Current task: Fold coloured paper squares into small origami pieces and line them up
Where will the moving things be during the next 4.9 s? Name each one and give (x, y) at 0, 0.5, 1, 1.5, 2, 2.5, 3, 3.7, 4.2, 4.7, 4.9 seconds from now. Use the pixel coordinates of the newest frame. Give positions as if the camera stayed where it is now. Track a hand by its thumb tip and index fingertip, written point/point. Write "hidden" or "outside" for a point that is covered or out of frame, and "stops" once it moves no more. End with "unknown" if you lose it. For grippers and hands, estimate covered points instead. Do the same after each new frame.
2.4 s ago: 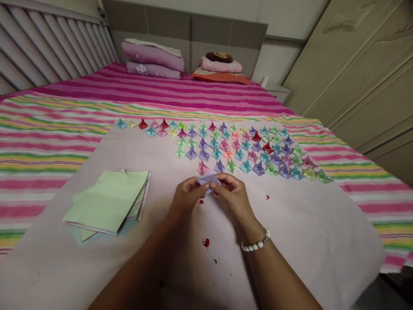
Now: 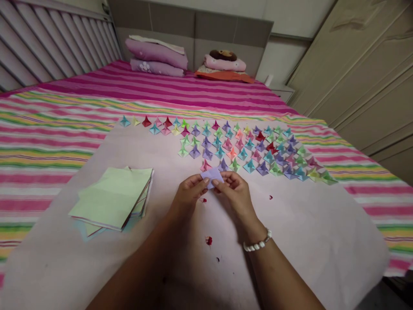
lavender origami paper: (212, 177) (211, 178) (217, 177) (216, 179) (212, 182) (207, 189) (213, 181) (209, 182) (213, 186) stops
right hand: (213, 181)/(218, 178) (212, 182)/(214, 183) (223, 180)/(217, 167) (218, 181)/(220, 180) (213, 184)/(215, 180) (214, 188)/(214, 183) (220, 182)/(222, 178) (209, 188)/(212, 182) (215, 185)/(218, 182) (214, 184)/(216, 181) (212, 185)/(216, 177)

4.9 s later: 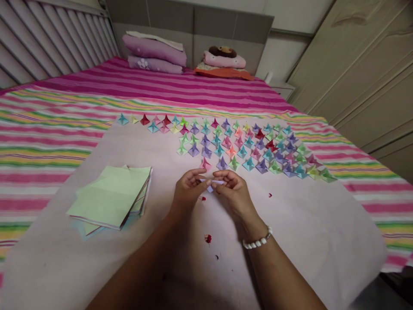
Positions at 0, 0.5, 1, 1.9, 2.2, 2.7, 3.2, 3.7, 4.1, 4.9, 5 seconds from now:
lavender origami paper: (210, 183) (209, 182) (209, 175) (215, 178) (215, 179) (211, 182) (214, 183) (218, 178) (209, 176) (206, 177) (205, 178)
left hand: (212, 180)/(206, 173) (207, 175)/(206, 181) (212, 178)/(211, 176) (212, 179)/(211, 178) (216, 184)/(215, 177) (209, 186)/(212, 175) (215, 181)/(213, 176) (216, 186)/(218, 177) (212, 180)/(211, 177) (207, 175)/(204, 171) (207, 175)/(201, 166)
right hand: (211, 183)/(215, 175) (213, 180)/(214, 183) (218, 173)/(216, 179) (214, 182)/(211, 179) (215, 181)/(211, 179) (214, 184)/(207, 181) (217, 179)/(217, 177) (220, 175)/(220, 174) (219, 174)/(213, 173) (209, 184)/(210, 185) (208, 184)/(210, 186)

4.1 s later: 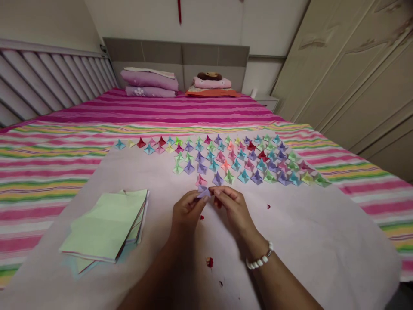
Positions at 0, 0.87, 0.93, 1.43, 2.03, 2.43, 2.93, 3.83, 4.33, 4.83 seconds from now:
lavender origami paper: (205, 194) (202, 196) (201, 196) (202, 202) (203, 205) (207, 194) (208, 197) (206, 203) (204, 196) (208, 199)
left hand: (208, 198)/(208, 195) (203, 194)/(200, 189) (203, 194)/(197, 184) (202, 195)/(200, 200) (204, 194)/(201, 206) (211, 199)/(203, 190) (208, 199)/(203, 197) (207, 198)/(206, 200) (209, 200)/(204, 192) (208, 197)/(204, 205)
right hand: (214, 191)/(209, 191) (205, 202)/(207, 203) (205, 203)/(207, 204) (200, 206)/(206, 211) (203, 203)/(208, 209) (211, 194)/(213, 196) (208, 200)/(211, 193) (211, 202)/(210, 199) (208, 198)/(210, 196) (208, 198)/(210, 201)

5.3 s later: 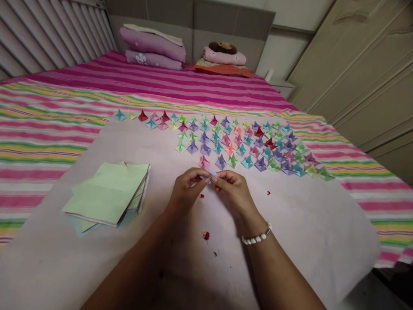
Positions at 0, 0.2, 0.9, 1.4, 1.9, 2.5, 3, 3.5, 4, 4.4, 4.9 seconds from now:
lavender origami paper: (209, 177) (209, 175) (209, 177) (211, 181) (212, 183) (214, 179) (213, 181) (213, 180) (200, 170) stops
left hand: (210, 179)/(209, 174) (212, 180)/(210, 170) (212, 179)/(212, 177) (214, 181)/(209, 183) (209, 176)/(208, 184) (212, 181)/(214, 179) (211, 182)/(212, 182) (213, 185)/(211, 178) (204, 174)/(198, 159) (200, 176)/(208, 170) (209, 176)/(211, 173)
right hand: (212, 178)/(214, 179) (213, 178)/(216, 179) (213, 177)/(216, 177) (214, 176)/(215, 180) (214, 176)/(219, 183) (219, 174)/(227, 182) (219, 175)/(224, 187) (216, 173)/(219, 186) (217, 186)/(218, 185) (214, 194)/(206, 173) (205, 200)/(194, 174)

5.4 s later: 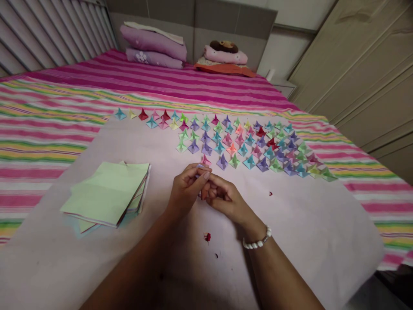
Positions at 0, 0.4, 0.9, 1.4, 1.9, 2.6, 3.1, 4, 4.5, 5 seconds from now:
lavender origami paper: (201, 172) (201, 173) (201, 173) (201, 174) (201, 173) (208, 172) (217, 173) (214, 173) (214, 174) (210, 177)
left hand: (208, 172)/(212, 174) (213, 178)/(212, 174) (210, 175)/(212, 174) (213, 179)/(212, 173) (209, 174)/(212, 175) (205, 172)/(209, 163) (211, 178)/(214, 162) (214, 176)/(211, 168) (209, 173)/(211, 168) (210, 178)/(207, 168)
right hand: (207, 202)/(196, 172) (207, 201)/(196, 172) (207, 202)/(196, 171) (208, 201)/(196, 172) (207, 202)/(195, 173) (220, 175)/(217, 167) (219, 175)/(219, 171) (217, 174)/(219, 169) (220, 173)/(219, 167) (216, 178)/(212, 174)

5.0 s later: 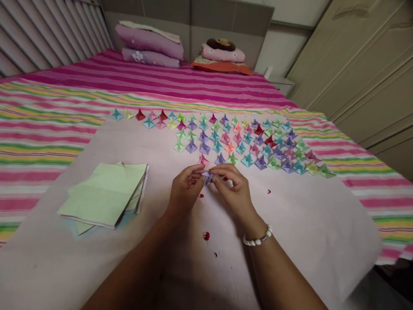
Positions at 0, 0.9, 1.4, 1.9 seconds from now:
left hand: (208, 177)/(205, 167) (204, 177)/(207, 178) (199, 180)/(201, 178) (199, 182)/(207, 179)
right hand: (213, 177)/(209, 173) (215, 177)/(212, 179) (216, 181)/(214, 180) (219, 185)/(210, 182)

